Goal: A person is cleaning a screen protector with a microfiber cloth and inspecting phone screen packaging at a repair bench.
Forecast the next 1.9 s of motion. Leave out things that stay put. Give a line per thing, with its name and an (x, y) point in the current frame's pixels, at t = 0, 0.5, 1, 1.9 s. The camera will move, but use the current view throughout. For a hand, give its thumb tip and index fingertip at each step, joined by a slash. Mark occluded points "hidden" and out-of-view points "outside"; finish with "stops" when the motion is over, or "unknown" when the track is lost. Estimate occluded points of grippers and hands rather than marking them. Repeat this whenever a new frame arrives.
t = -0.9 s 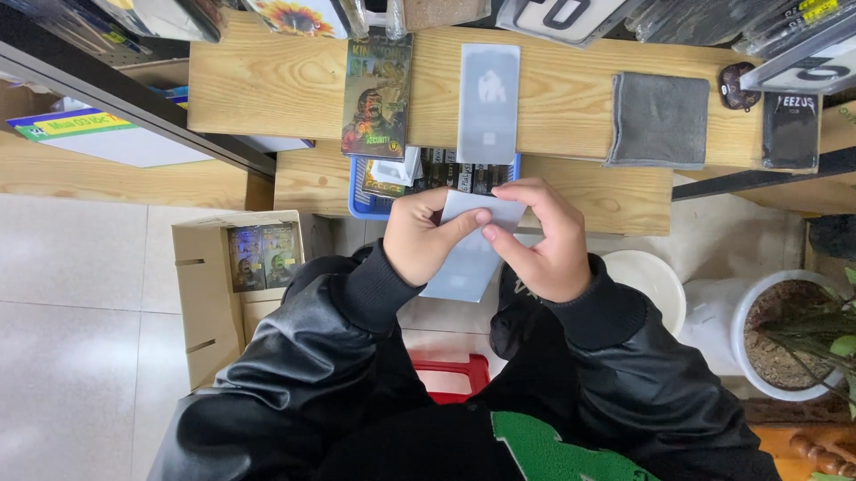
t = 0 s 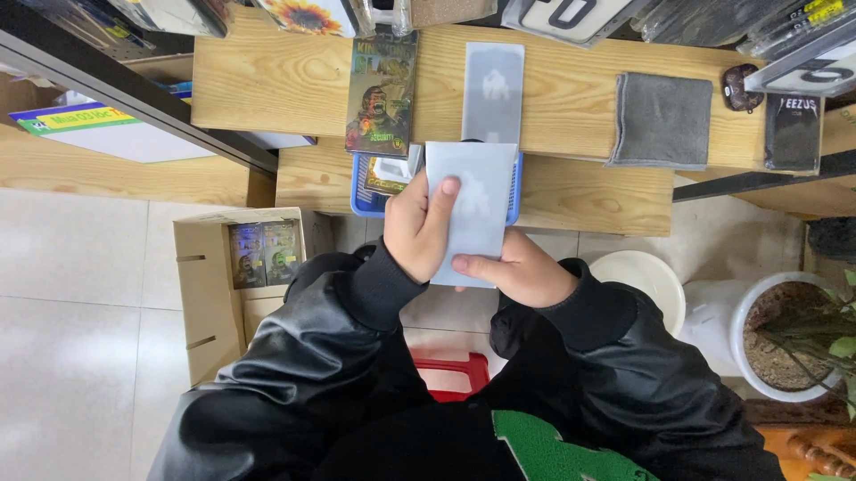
screen protector in white sleeve: (468, 214) (495, 246) (448, 211) (426, 179)
left hand: (446, 175)/(454, 194) (493, 214)/(480, 227) (424, 161)/(428, 192) (407, 141)/(417, 152)
right hand: (449, 258)/(442, 271) (526, 202)/(519, 221) (449, 251)/(452, 275) (466, 237)/(460, 273)

